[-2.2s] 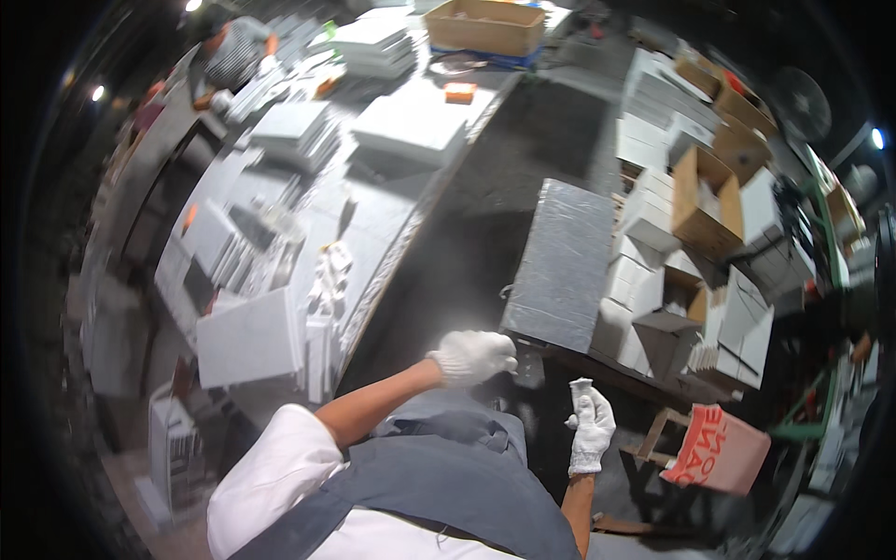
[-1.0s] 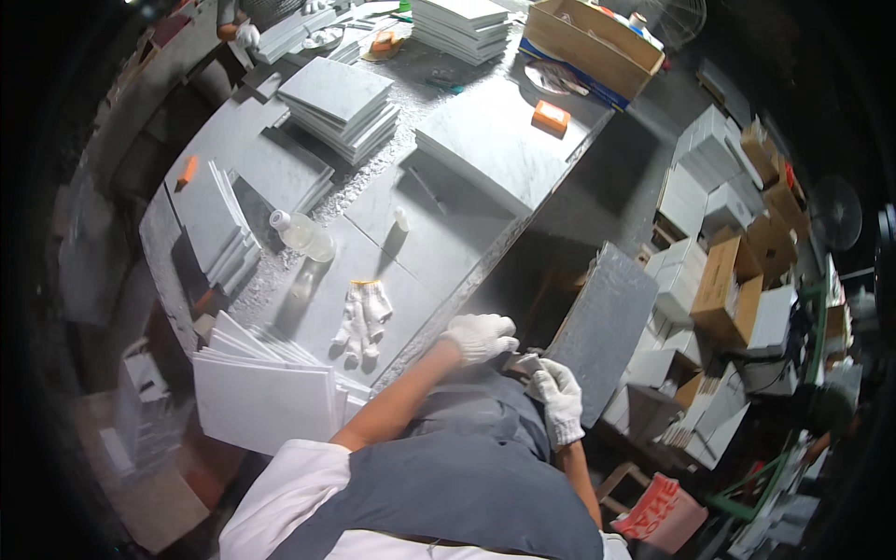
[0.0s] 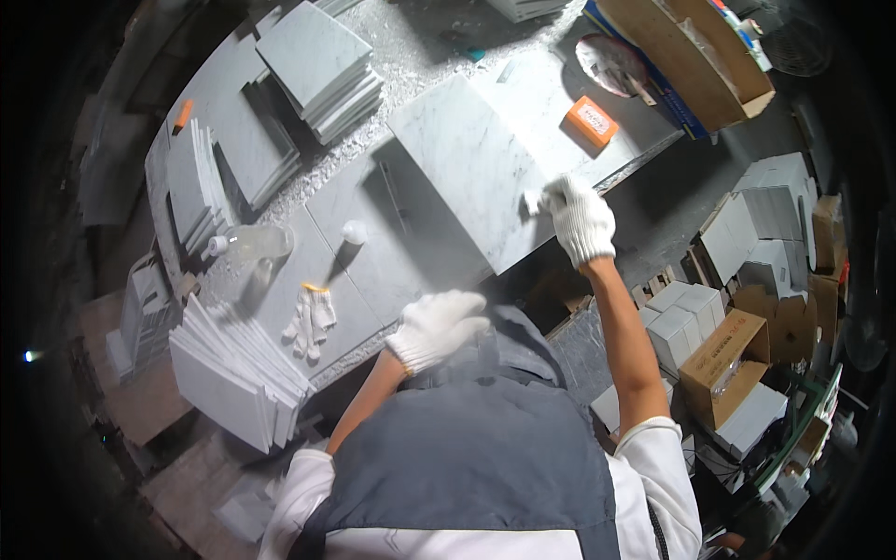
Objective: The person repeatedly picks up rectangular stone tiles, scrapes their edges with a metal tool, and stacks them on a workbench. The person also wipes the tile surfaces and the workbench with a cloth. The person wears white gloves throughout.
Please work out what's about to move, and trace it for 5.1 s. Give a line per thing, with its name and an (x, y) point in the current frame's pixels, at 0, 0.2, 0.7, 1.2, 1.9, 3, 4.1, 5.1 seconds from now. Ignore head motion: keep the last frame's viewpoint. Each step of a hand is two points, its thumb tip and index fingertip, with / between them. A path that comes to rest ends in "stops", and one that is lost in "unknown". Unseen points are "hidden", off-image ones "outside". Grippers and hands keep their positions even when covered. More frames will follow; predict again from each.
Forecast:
small whitish scraping pad: (533, 203) (522, 170) (497, 165) (481, 206) (438, 123) (518, 103) stops
rectangular white marble tile: (476, 168) (476, 168) (476, 168) (476, 168) (476, 168) (472, 165) (460, 171) (389, 5)
left hand: (481, 324)/(475, 307) (510, 308)/(498, 296) (499, 293)/(485, 283) (448, 290)/(440, 280) (481, 255)/(464, 257) (469, 208)/(446, 227) (433, 206)/(423, 212) (462, 139)/(431, 121)
right hand: (547, 198)/(553, 193) (536, 168)/(542, 165) (514, 162)/(519, 162) (501, 194)/(497, 192) (451, 110)/(456, 112) (513, 163)/(514, 140) (510, 173)/(509, 143) outside/(416, 6)

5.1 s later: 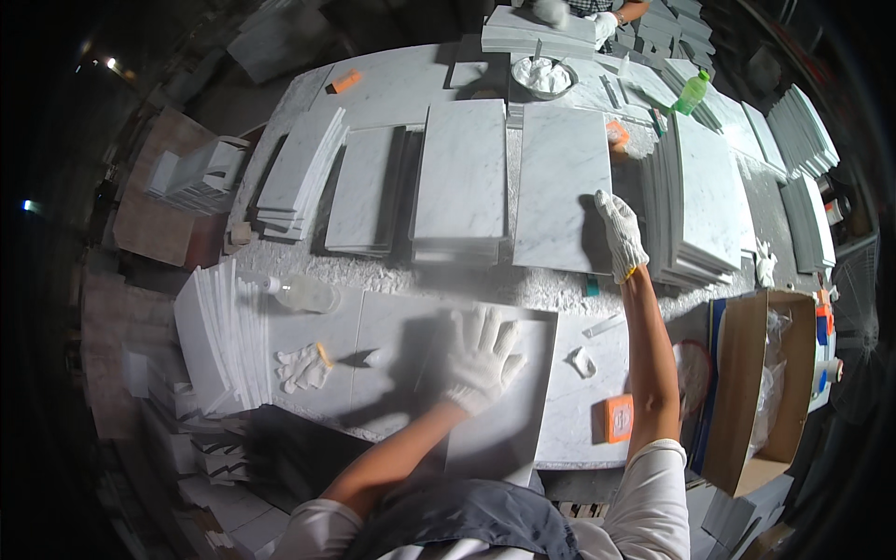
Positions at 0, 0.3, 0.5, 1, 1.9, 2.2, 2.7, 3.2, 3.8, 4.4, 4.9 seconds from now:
rectangular white marble tile: (563, 186) (548, 173) (545, 175) (541, 171) (546, 171) (541, 175) (543, 174) (459, 168) (376, 184) (357, 197) (352, 235)
left hand: (515, 358)/(507, 322) (496, 364)/(501, 328) (505, 365)/(501, 332) (518, 364)/(511, 332) (521, 363)/(513, 332) (520, 363)/(510, 332) (522, 360)/(514, 327) (530, 351)/(523, 319) (474, 333)/(490, 311) (520, 347)/(516, 321) (471, 337)/(505, 309)
right hand: (597, 195)/(586, 199) (579, 174)/(570, 178) (578, 177)/(568, 181) (576, 174)/(567, 178) (583, 174)/(572, 179) (574, 178)/(564, 183) (580, 174)/(570, 178) (502, 155)/(485, 162) (392, 171)/(398, 175) (365, 220)/(367, 205) (568, 331)/(565, 298)

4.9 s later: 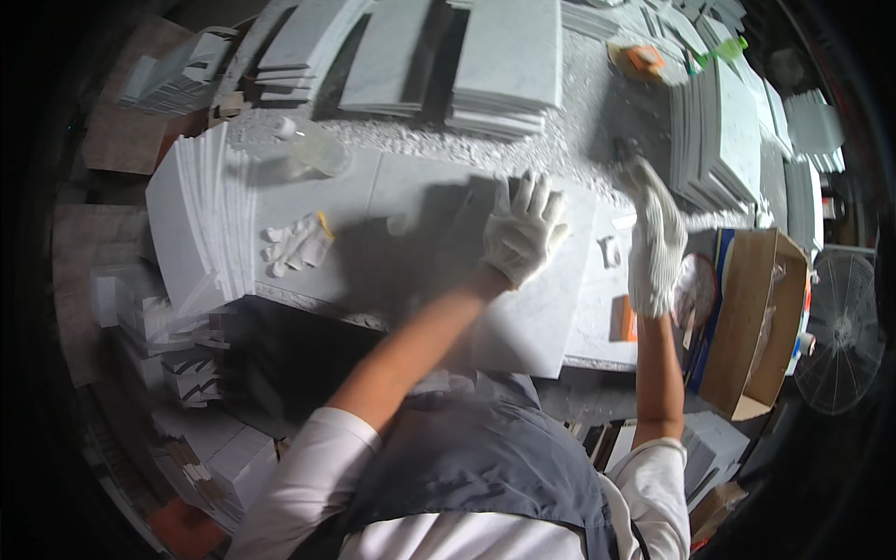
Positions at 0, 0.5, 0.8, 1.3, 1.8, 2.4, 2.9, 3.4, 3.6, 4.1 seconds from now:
rectangular white marble tile: (532, 280) (532, 280) (532, 280) (532, 280) (532, 280) (532, 280) (518, 281) (514, 268) (462, 195) (383, 17)
left hand: (517, 201)/(553, 178) (550, 224)/(578, 224) (543, 346)/(568, 312) (447, 313)/(444, 296) (431, 303)/(432, 316) (479, 326)/(462, 307) (483, 306)/(457, 299) (474, 297)/(460, 287) (413, 230)/(411, 218) (361, 14)/(355, 25)
right hand: (645, 196)/(633, 169) (600, 367)/(596, 352) (606, 365)/(601, 352) (584, 371)/(586, 357) (587, 344)/(599, 321) (555, 303)/(582, 280) (542, 319)/(558, 303) (543, 317)/(562, 295) (547, 291)/(567, 268) (536, 252)/(547, 229)

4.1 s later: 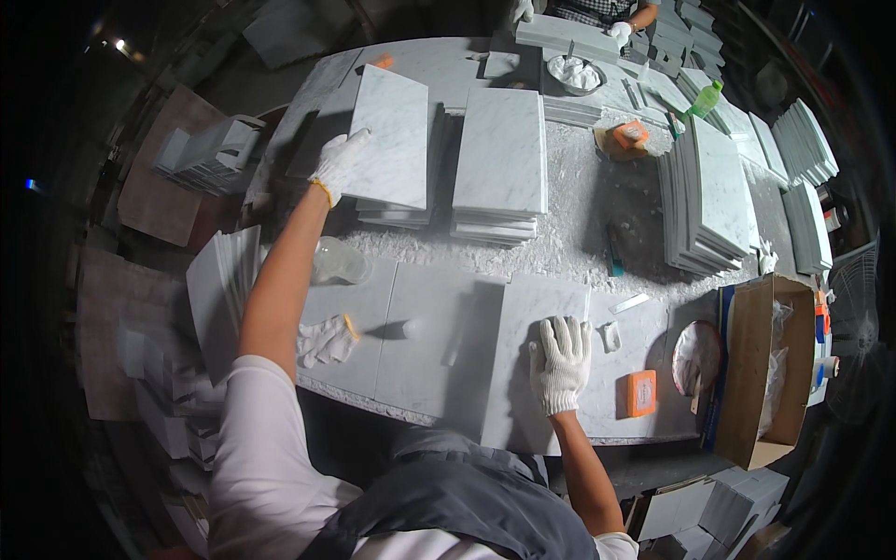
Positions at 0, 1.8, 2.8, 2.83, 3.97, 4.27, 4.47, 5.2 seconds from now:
rectangular white marble tile: (388, 137) (400, 167) (400, 167) (400, 167) (400, 167) (400, 167) hidden hidden
rectangular white marble tile: (536, 363) (536, 363) (536, 363) (536, 363) (522, 376) (490, 322) (427, 199) (394, 140)
left hand: (370, 133)/(366, 142) (545, 268)/(579, 267) (476, 406)/(470, 388) (479, 407)/(470, 389) (491, 389)/(486, 382) (442, 333)/(442, 322) (384, 209)/(389, 208) (375, 136)/(370, 150)
right hand: (536, 346)/(545, 324) (615, 436)/(619, 424) (566, 432)/(576, 412) (564, 432)/(574, 411) (537, 439)/(545, 433) (553, 397)/(568, 377) (535, 349)/(550, 326) (535, 345)/(544, 325)

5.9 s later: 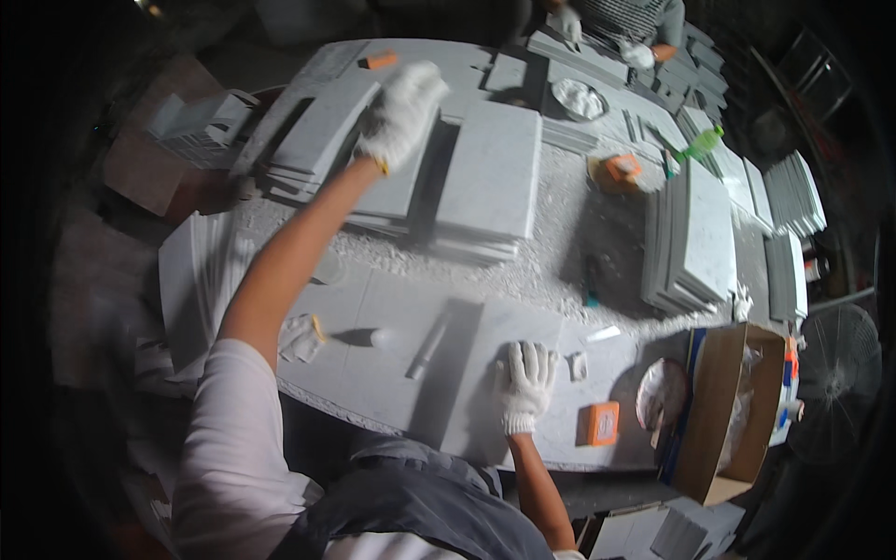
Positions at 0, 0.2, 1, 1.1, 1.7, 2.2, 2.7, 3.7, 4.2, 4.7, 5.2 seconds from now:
rectangular white marble tile: (504, 382) (504, 382) (504, 382) (504, 382) (504, 382) (499, 382) (496, 390) (185, 290) stops
left hand: (440, 87)/(434, 72) (531, 322)/(540, 290) (539, 370)/(554, 331) (520, 446)/(535, 412) (436, 415)/(435, 394) (463, 407)/(440, 388) (458, 408)/(429, 381) (164, 321)/(168, 310) (162, 308)/(171, 302) (119, 298)/(118, 285) (404, 425)/(408, 396)
right hand: (501, 365)/(515, 345) (514, 362)/(528, 345) (551, 464)/(558, 452) (551, 462)/(556, 451) (544, 455)/(556, 440) (514, 444)/(529, 427) (501, 455)/(512, 441) (506, 399)/(507, 381) (505, 390)/(508, 373) (499, 393)/(502, 375) (491, 327)/(510, 293)

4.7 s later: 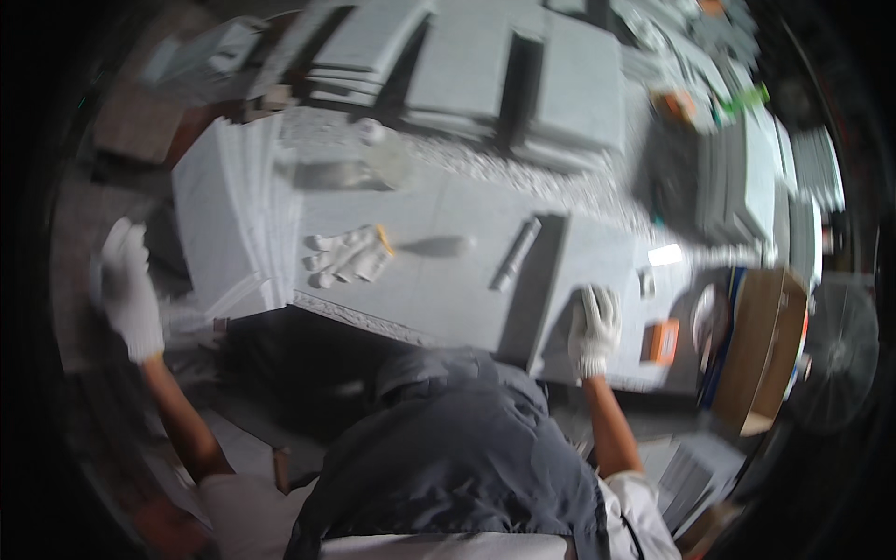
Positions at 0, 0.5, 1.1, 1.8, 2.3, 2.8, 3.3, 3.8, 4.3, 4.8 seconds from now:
left hand: (131, 238)/(128, 224) (515, 341)/(521, 307) (526, 344)/(530, 320) (522, 368)/(517, 358) (512, 346)/(516, 332) (531, 335)/(512, 314) (537, 319)/(499, 302) (538, 324)/(504, 323) (537, 327)/(494, 304) (536, 323)/(495, 303)
right hand: (582, 306)/(585, 288) (574, 239)/(591, 206) (599, 396)/(603, 381) (590, 385)/(596, 364) (585, 396)/(591, 374) (584, 388)/(590, 368) (568, 392)/(565, 378) (547, 372)/(557, 342) (558, 397)/(553, 380) (589, 355)/(606, 337)

